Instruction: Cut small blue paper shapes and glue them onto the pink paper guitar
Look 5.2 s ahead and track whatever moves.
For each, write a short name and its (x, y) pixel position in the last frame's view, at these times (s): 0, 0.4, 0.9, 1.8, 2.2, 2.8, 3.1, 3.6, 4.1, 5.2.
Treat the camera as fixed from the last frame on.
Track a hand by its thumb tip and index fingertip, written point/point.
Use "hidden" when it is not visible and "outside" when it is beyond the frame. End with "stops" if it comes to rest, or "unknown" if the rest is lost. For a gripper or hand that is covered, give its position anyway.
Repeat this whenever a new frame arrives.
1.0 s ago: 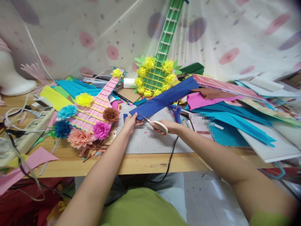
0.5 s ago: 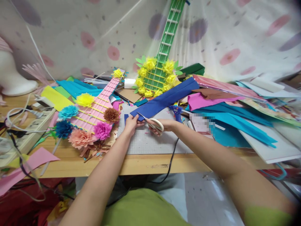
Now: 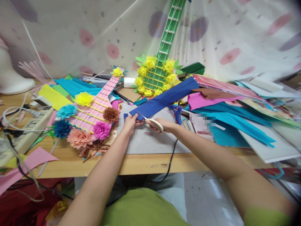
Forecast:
white-handled scissors: (150, 122) (151, 123) (151, 122) (148, 120) (147, 120) (150, 128) (150, 128) (153, 128) stops
small dark blue paper piece: hidden hidden hidden hidden hidden (129, 115) (128, 119) (127, 121) stops
left hand: (138, 114)/(139, 115) (135, 113)/(136, 115) (136, 113)/(136, 114) (136, 114)/(136, 115) (135, 114)/(136, 115) (128, 111)/(128, 115) (131, 121)/(129, 120) (142, 113)/(137, 106) (143, 99)/(142, 98) (130, 97)/(132, 93)
right hand: (144, 121)/(151, 128) (146, 121)/(152, 129) (146, 120)/(151, 130) (141, 116)/(148, 128) (140, 119)/(147, 125) (154, 131)/(156, 129) (155, 130)/(155, 127) (152, 119)/(154, 116) (157, 100)/(152, 100) unknown

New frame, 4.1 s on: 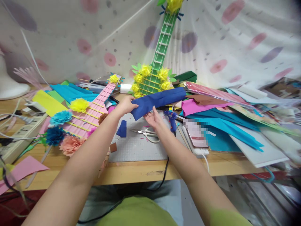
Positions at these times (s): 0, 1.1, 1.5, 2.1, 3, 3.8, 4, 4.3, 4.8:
white-handled scissors: (148, 134) (148, 134) (148, 134) (148, 134) (148, 134) (148, 134) (148, 134) (148, 133) (153, 125)
long dark blue paper strip: (158, 100) hidden hidden (200, 65) (195, 93) stops
small dark blue paper piece: (123, 129) (123, 129) (123, 129) (123, 129) hidden (141, 124) (140, 123) (132, 120) (130, 119)
left hand: (138, 106)/(138, 104) (125, 104)/(128, 100) (128, 113)/(129, 112) (127, 113)/(129, 112) (124, 122)/(127, 119) (142, 121)/(141, 117) (141, 121)/(140, 122) (133, 118)/(133, 119) (132, 117)/(132, 117)

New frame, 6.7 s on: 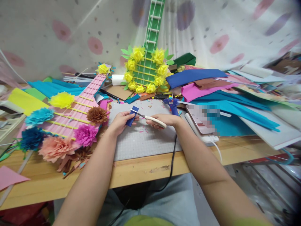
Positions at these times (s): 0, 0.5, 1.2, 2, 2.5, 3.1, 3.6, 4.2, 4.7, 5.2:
white-handled scissors: (150, 119) (149, 118) (149, 118) (150, 109) (151, 109) (148, 117) (148, 119) (147, 118) (147, 119) (150, 108)
small dark blue paper piece: (132, 116) (132, 116) (132, 116) (134, 114) (138, 115) (127, 106) (133, 108) (133, 111) (133, 110) (135, 113)
left hand: (135, 115)/(137, 115) (134, 115)/(136, 115) (133, 117)/(133, 117) (134, 113)/(133, 114) (140, 120)/(140, 119) (128, 108)/(128, 109) (134, 111)/(134, 112) (133, 113)/(134, 114) (133, 114)/(134, 114) (138, 113)/(136, 113)
right hand: (144, 125)/(150, 126) (142, 124)/(151, 125) (143, 125)/(153, 125) (143, 114)/(150, 113) (140, 112)/(148, 112) (144, 127)/(150, 125) (143, 126)/(151, 127) (141, 123)/(150, 125) (140, 124)/(150, 125) (140, 113)/(145, 115)

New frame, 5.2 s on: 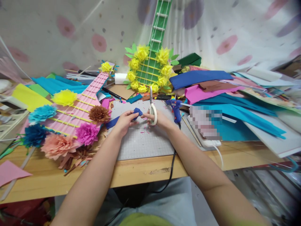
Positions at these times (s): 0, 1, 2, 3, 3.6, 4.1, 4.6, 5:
white-handled scissors: (152, 110) (152, 113) (153, 121) (151, 120) (154, 111) (149, 112) (142, 117) (140, 118)
small dark blue paper piece: (137, 113) (132, 107) (136, 110) (135, 112) (123, 107) (131, 111) stops
left hand: (140, 114)/(138, 114) (133, 109)/(131, 110) (136, 113)/(136, 113) (134, 113)/(136, 112) (127, 107)/(123, 107) (134, 111)/(131, 111) (131, 109)/(130, 107) (132, 109)/(133, 108)
right hand: (142, 114)/(146, 115) (146, 116)/(151, 121) (148, 124)/(155, 131) (144, 125)/(153, 126) (147, 112)/(153, 118) (144, 115)/(148, 114) (138, 121)/(145, 120) (136, 122)/(144, 120)

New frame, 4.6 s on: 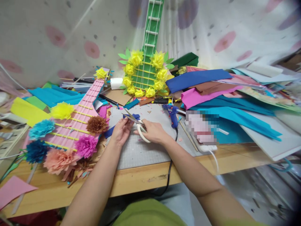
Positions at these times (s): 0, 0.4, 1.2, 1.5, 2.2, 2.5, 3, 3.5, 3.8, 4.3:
white-handled scissors: (139, 126) (138, 126) (141, 127) (142, 128) (143, 128) (143, 128) (145, 129) (146, 129) (147, 129) (144, 122)
small dark blue paper piece: (127, 117) (128, 118) (128, 119) (129, 119) (129, 120) (129, 120) (130, 122) (130, 125) (129, 125) (135, 125)
left hand: (128, 118)/(127, 117) (129, 118)/(130, 117) (130, 120)/(129, 119) (130, 120)/(129, 119) (131, 119)/(128, 120) (131, 120)/(128, 120) (131, 121)/(129, 122) (131, 125)/(130, 125) (131, 125)/(130, 124) (135, 128)/(135, 126)
right hand: (135, 131)/(143, 128) (134, 131)/(141, 128) (138, 132)/(143, 130) (139, 131)/(143, 131) (139, 134)/(145, 130) (139, 133)/(145, 130) (141, 135)/(147, 131) (143, 136)/(147, 132) (144, 134)/(149, 132) (137, 126)/(138, 126)

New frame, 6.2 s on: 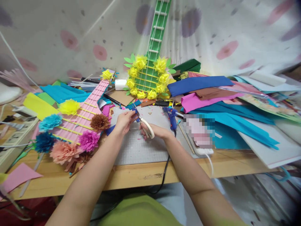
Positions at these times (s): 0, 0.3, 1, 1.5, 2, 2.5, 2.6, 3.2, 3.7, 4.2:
white-handled scissors: (143, 122) (144, 124) (145, 125) (146, 125) stops
small dark blue paper piece: (137, 116) (137, 115) (135, 115) (135, 115) (136, 117) (136, 118) (136, 117) (134, 118) (134, 118) (130, 120)
left hand: (136, 111)/(135, 113) (136, 113)/(135, 114) (136, 114)/(135, 115) (136, 116)/(134, 116) (137, 117)/(135, 118) (136, 118)/(133, 118) (135, 118)/(132, 118) (135, 119)/(131, 120) (135, 119)/(133, 119) (131, 118)/(128, 119)
right hand: (139, 125)/(139, 129) (139, 126)/(141, 130) (140, 128)/(142, 130) (144, 128)/(147, 131) (145, 130)/(147, 132) (146, 130)/(149, 132) (146, 130)/(148, 132) (147, 131)/(150, 132) (145, 131)/(150, 132) (141, 133)/(145, 131)

